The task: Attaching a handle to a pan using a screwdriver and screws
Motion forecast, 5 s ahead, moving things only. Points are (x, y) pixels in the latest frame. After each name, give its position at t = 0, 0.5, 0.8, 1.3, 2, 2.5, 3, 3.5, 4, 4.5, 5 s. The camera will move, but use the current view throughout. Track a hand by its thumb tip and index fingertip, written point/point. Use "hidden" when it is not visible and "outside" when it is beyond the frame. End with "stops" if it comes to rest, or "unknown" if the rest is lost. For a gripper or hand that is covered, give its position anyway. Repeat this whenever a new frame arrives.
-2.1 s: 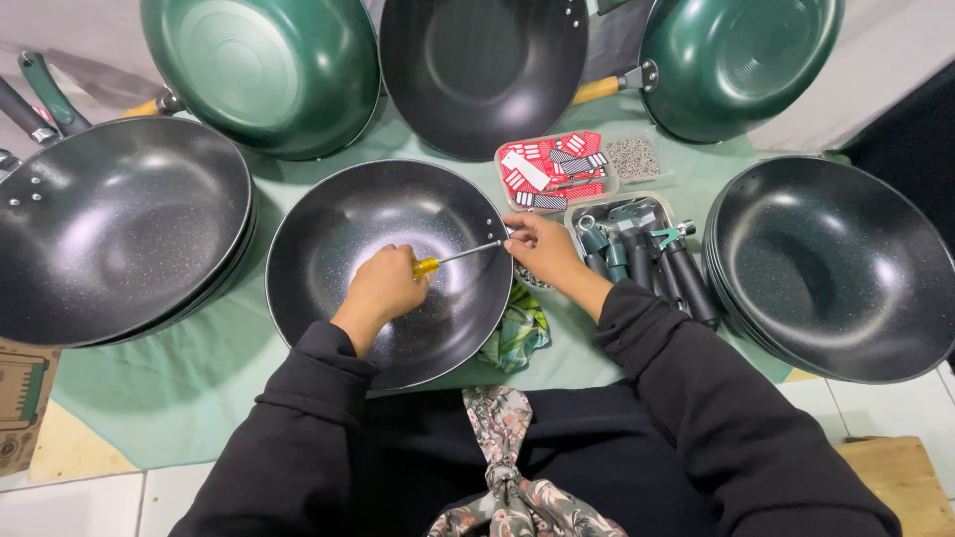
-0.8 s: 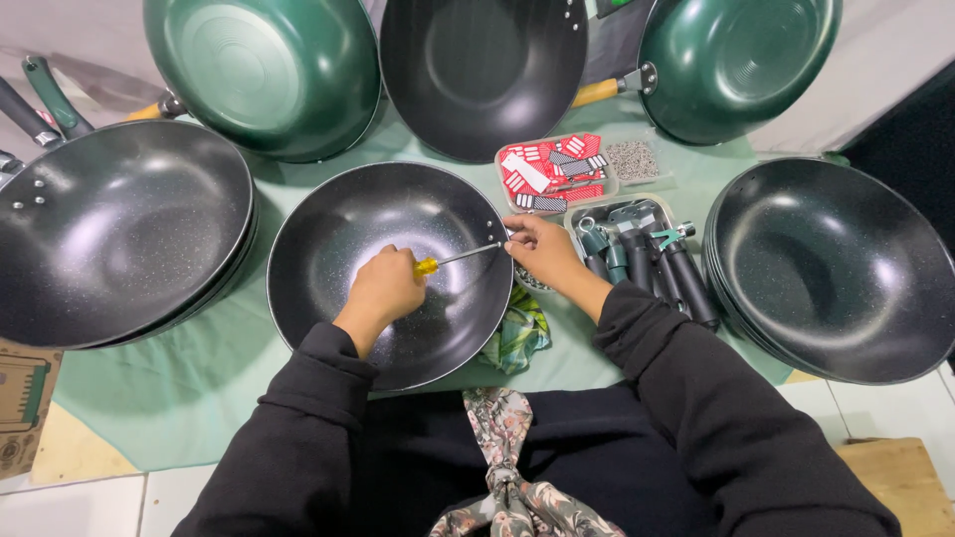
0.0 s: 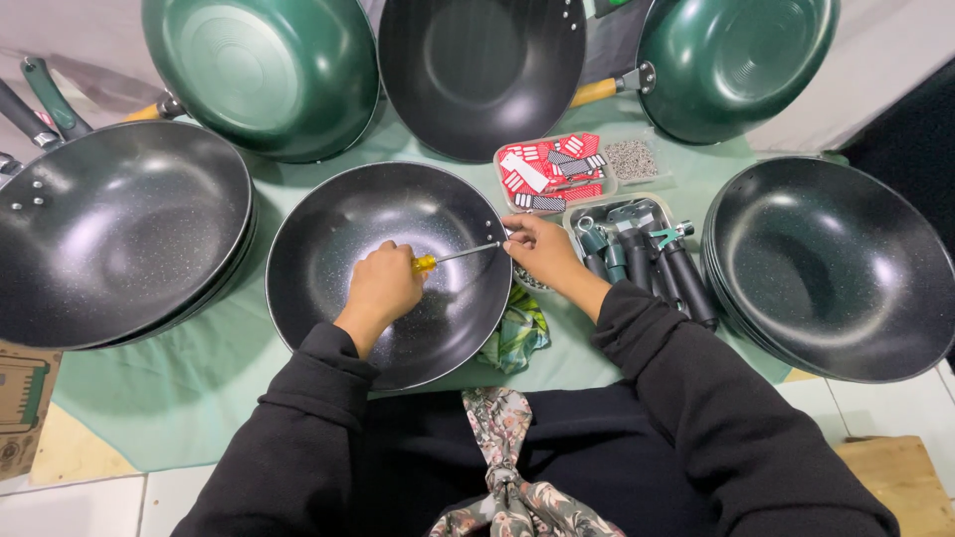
yellow-handled screwdriver: (439, 260) (438, 261) (438, 259) (438, 260) (439, 261) (437, 261) (438, 259) (439, 261) (433, 250) (446, 251) (533, 311)
left hand: (419, 279)/(407, 266) (423, 281)/(410, 269) (420, 278)/(409, 263) (420, 280)/(410, 268) (424, 282)/(410, 273) (424, 281)/(409, 263) (422, 280)/(408, 262) (423, 282)/(410, 262) (410, 266)/(403, 251) (442, 268)/(426, 256) (527, 326)/(505, 321)
right hand: (508, 246)/(503, 220) (508, 246)/(502, 221) (507, 247)/(502, 221) (507, 246)/(502, 221) (508, 246)/(502, 221) (507, 246)/(501, 220) (507, 246)/(502, 221) (508, 247)/(502, 221) (507, 246)/(501, 221) (525, 241)/(515, 218) (579, 274)/(568, 251)

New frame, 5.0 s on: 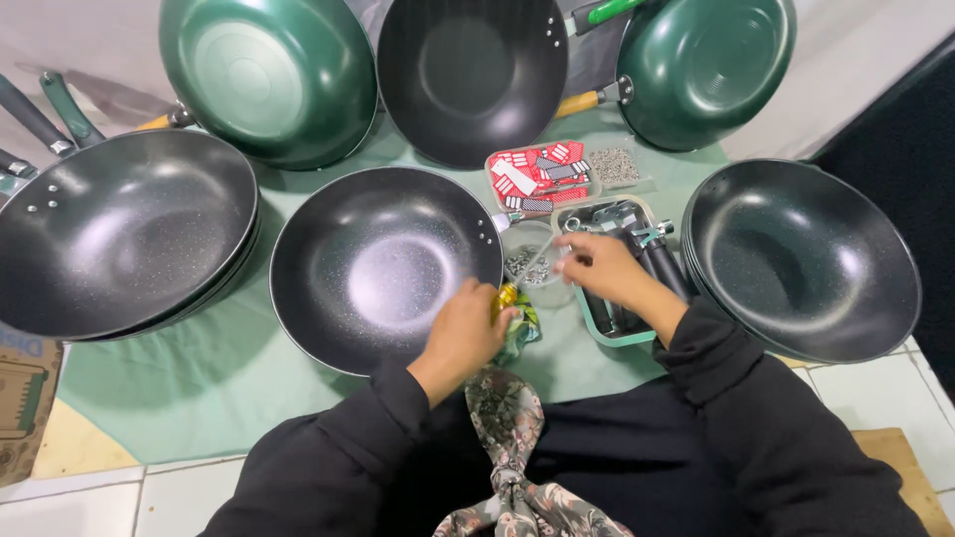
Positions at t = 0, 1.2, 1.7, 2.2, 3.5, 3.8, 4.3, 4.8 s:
yellow-handled screwdriver: (516, 282) (563, 340) (572, 335) (574, 308) stops
left hand: (515, 311)/(495, 308) (565, 348)/(549, 352) (562, 335)/(559, 336) (568, 341)/(561, 327) (495, 317)/(486, 286) (494, 326)/(480, 289) (482, 322)/(467, 287) (483, 300)/(472, 271)
right hand: (563, 264)/(553, 244) (547, 324)/(554, 323) (551, 313)/(560, 309) (557, 291)/(560, 294) (572, 271)/(571, 251) (574, 275)/(574, 259) (570, 267)/(578, 258) (567, 233)/(576, 217)

